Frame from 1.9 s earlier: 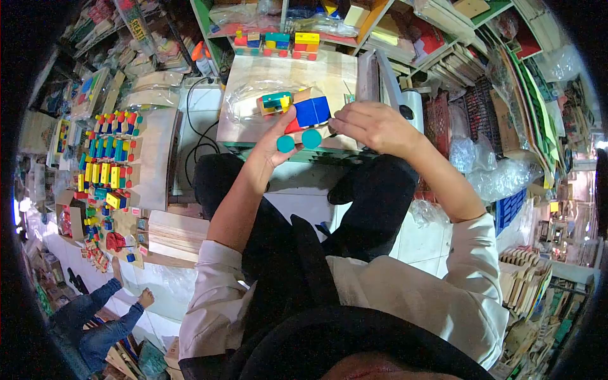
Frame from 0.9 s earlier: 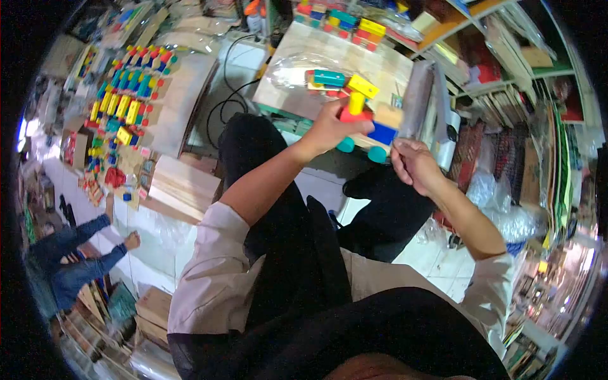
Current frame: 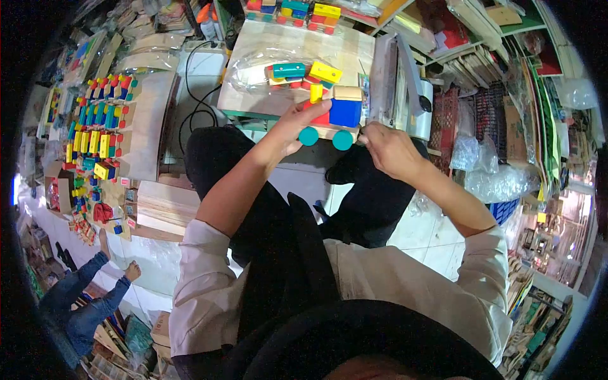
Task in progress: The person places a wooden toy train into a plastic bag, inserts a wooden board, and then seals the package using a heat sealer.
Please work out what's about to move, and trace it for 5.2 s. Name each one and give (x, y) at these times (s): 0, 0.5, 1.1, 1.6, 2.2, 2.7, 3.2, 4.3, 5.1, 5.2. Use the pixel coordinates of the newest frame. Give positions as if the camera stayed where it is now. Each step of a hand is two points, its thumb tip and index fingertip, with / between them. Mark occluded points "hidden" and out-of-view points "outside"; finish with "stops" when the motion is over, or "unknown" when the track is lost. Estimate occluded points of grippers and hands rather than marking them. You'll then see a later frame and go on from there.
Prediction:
wooden toy locomotive with yellow chimney: (332, 116) (328, 120) (324, 124) (327, 125) (326, 125) (336, 165) (332, 129) (286, 58) (258, 60) (257, 60)
left hand: (331, 104)/(333, 102) (330, 111)/(328, 98) (330, 120)/(327, 105) (331, 122)/(332, 106) (328, 112)/(333, 106) (334, 179)/(343, 146) (334, 116)/(338, 113) (243, 73)/(242, 67) (246, 60)/(242, 39) (249, 62)/(249, 40)
right hand: (364, 138)/(370, 137) (359, 133)/(363, 148) (356, 141)/(356, 152) (360, 145)/(363, 147) (362, 147)/(367, 152) (362, 169)/(371, 178) (368, 152)/(372, 149) (292, 65)/(294, 54) (257, 71)/(260, 54) (257, 68)/(259, 53)

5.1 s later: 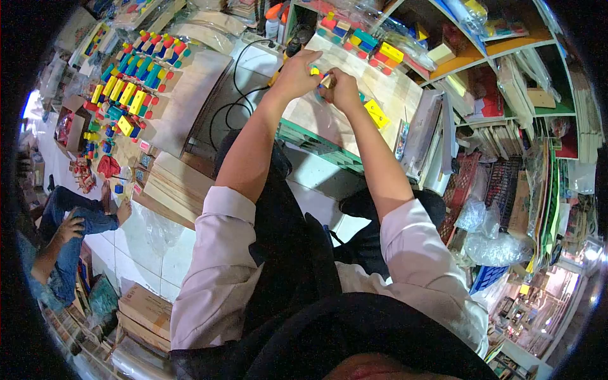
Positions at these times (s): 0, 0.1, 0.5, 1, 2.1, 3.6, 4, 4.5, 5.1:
wooden train car with teal top: (331, 96) (331, 96) (329, 94) (326, 91) (334, 91) hidden (339, 90) (344, 97) (362, 108)
wooden train car with yellow top: (375, 115) (375, 115) (375, 115) (375, 115) (375, 115) (375, 115) (379, 111) (383, 117) (398, 122)
clear plastic bag: (326, 103) (327, 101) (327, 97) (332, 99) (334, 96) (343, 94) (346, 101) (345, 103) (364, 106)
left hand: (317, 77)/(319, 55) (319, 79)/(325, 58) (313, 74)/(321, 52) (312, 77)/(312, 71) (318, 83)/(324, 72) (351, 86)/(357, 83) (366, 115)/(377, 93) (372, 111)/(374, 105) (359, 98)/(358, 83)
right hand: (320, 90)/(327, 75) (320, 86)/(325, 73) (311, 89)/(315, 71) (334, 98)/(337, 82) (342, 96)/(342, 84) (398, 121)/(396, 113) (392, 129)/(394, 118) (398, 142)/(399, 130) (399, 125)/(408, 114)

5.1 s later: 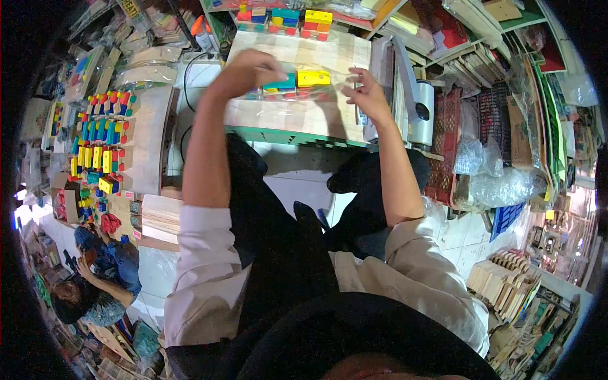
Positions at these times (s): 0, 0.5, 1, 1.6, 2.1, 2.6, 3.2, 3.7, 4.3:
wooden toy locomotive with yellow chimney: (245, 82) (245, 82) (245, 82) (241, 27) (258, 23) (257, 44) (257, 71) (266, 75) (246, 76)
wooden train car with teal top: (280, 84) (280, 84) (280, 84) (278, 56) (304, 59) (304, 90) (310, 111) (308, 122) (292, 100)
wooden train car with yellow top: (313, 83) (313, 83) (313, 83) (325, 91) (349, 115) (349, 146) (359, 160) (344, 185) (336, 140)
clear plastic bag: (290, 85) (275, 80) (278, 85) (283, 50) (318, 60) (316, 81) (318, 94) (328, 110) (298, 93)
left hand: (280, 80)/(276, 65) (203, 65)/(201, 62) (219, 66)/(219, 64) (256, 88)/(285, 76) (294, 86)/(319, 73) (239, 70)/(290, 52) (250, 99)/(305, 76) (259, 120)/(315, 99) (278, 104)/(239, 99)
right hand: (341, 89)/(349, 73) (343, 68)/(347, 67) (321, 88)/(328, 55) (294, 10)/(304, 13) outside/(372, 0) (352, 19)/(359, 33) (362, 49)/(369, 59) (362, 60)/(366, 68) (328, 47)/(325, 41)

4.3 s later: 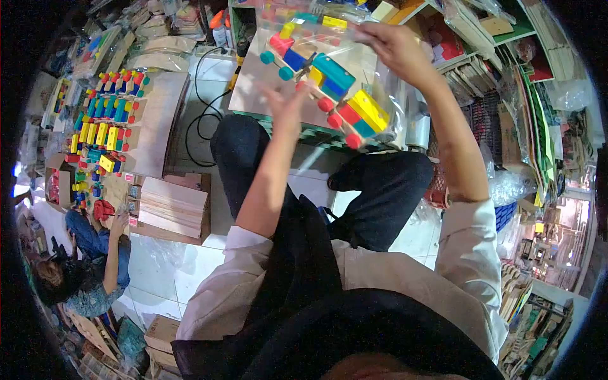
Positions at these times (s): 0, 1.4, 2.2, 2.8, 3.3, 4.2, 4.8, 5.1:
wooden toy locomotive with yellow chimney: (289, 54) (282, 78) (269, 71) (289, 78) (279, 81) hidden hidden hidden
wooden train car with teal top: (329, 78) (310, 83) (308, 82) (306, 83) (307, 83) (306, 79) (306, 79) (312, 78)
wooden train car with yellow top: (361, 116) (349, 69) stops
clear plastic bag: (337, 71) (300, 76) (310, 84) (309, 85) (307, 89) (304, 84) (304, 82) (308, 79)
left hand: (308, 86)/(267, 81) (273, 63)/(277, 43) (294, 75)/(298, 73) (284, 71)/(289, 67) (288, 76)/(289, 75) (284, 72)/(286, 71) (282, 72)/(286, 70) (284, 71)/(291, 66)
right hand: (362, 40)/(358, 36) (316, 67)/(312, 59) (311, 92)/(313, 76) (311, 90)/(314, 75) (312, 87)/(315, 73) (310, 88)/(313, 73) (308, 88)/(312, 72) (320, 87)/(315, 66)

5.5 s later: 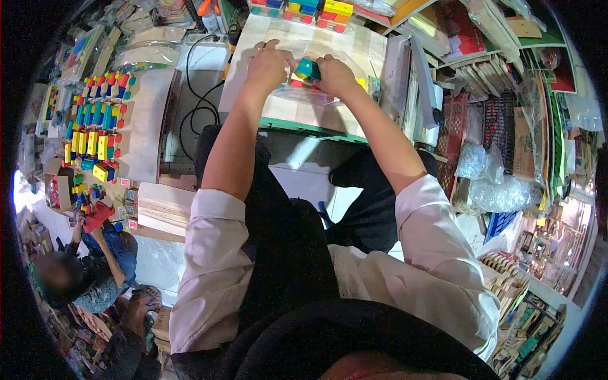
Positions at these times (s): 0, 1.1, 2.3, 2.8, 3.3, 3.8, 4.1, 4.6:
wooden toy locomotive with yellow chimney: hidden (282, 77) (271, 79) (270, 79) (272, 78) (278, 84) (273, 82) (274, 89)
wooden train car with teal top: (306, 72) (305, 75) (324, 80) (323, 80) (324, 77) (309, 81) (309, 84) (315, 89)
wooden train car with yellow top: (358, 85) (358, 85) hidden hidden hidden (362, 82) (355, 86) (340, 99)
clear plastic bag: (304, 76) (301, 78) (314, 78) (313, 79) (314, 78) (310, 82) (308, 82) (310, 92)
left hand: (281, 69)/(293, 59) (276, 69)/(278, 66) (311, 77)/(321, 68) (307, 77)/(313, 67) (308, 78)/(310, 70) (300, 65)/(295, 45) (262, 65)/(265, 51) (273, 71)/(277, 59)
right hand: (319, 83)/(320, 68) (314, 82)/(319, 67) (336, 87)/(339, 80) (336, 84)/(334, 81) (335, 84)/(338, 77) (319, 92)/(321, 70) (316, 95)/(319, 75) (317, 100)/(324, 82)

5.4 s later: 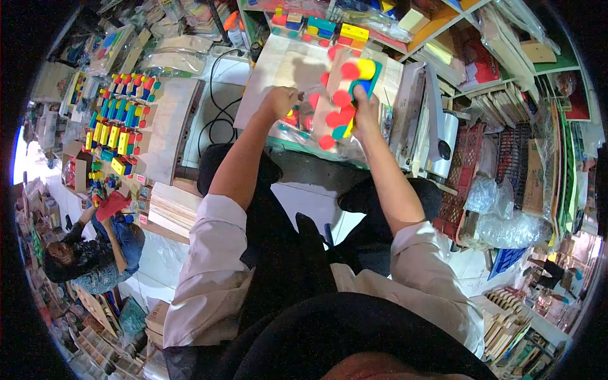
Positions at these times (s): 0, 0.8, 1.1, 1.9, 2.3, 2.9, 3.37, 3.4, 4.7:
wooden toy locomotive with yellow chimney: (296, 119) (287, 112) (298, 119) (300, 109) (299, 38) (290, 73) stops
wooden train car with teal top: (353, 78) (340, 65) (333, 67) stops
wooden train car with yellow top: (340, 122) (376, 84) (365, 84) stops
clear plastic bag: (318, 125) (331, 118) (323, 122) (306, 122) (312, 125) (314, 95) (322, 114) (321, 113) (323, 106)
left hand: (299, 95)/(297, 98) (312, 124)/(315, 100) (282, 116)/(288, 106) (265, 107)/(266, 86) (289, 134)/(297, 107) (286, 114)/(286, 86) (275, 112)/(268, 70) (276, 113)/(269, 71) (269, 98)/(257, 63)
right hand: (355, 87)/(346, 84) (340, 73)/(352, 59) (339, 66)/(345, 51) (304, 118)/(312, 103) (308, 51)/(313, 32) (292, 53)/(295, 46) (357, 129)/(357, 112) (353, 130)/(351, 110) (315, 107)/(320, 93)

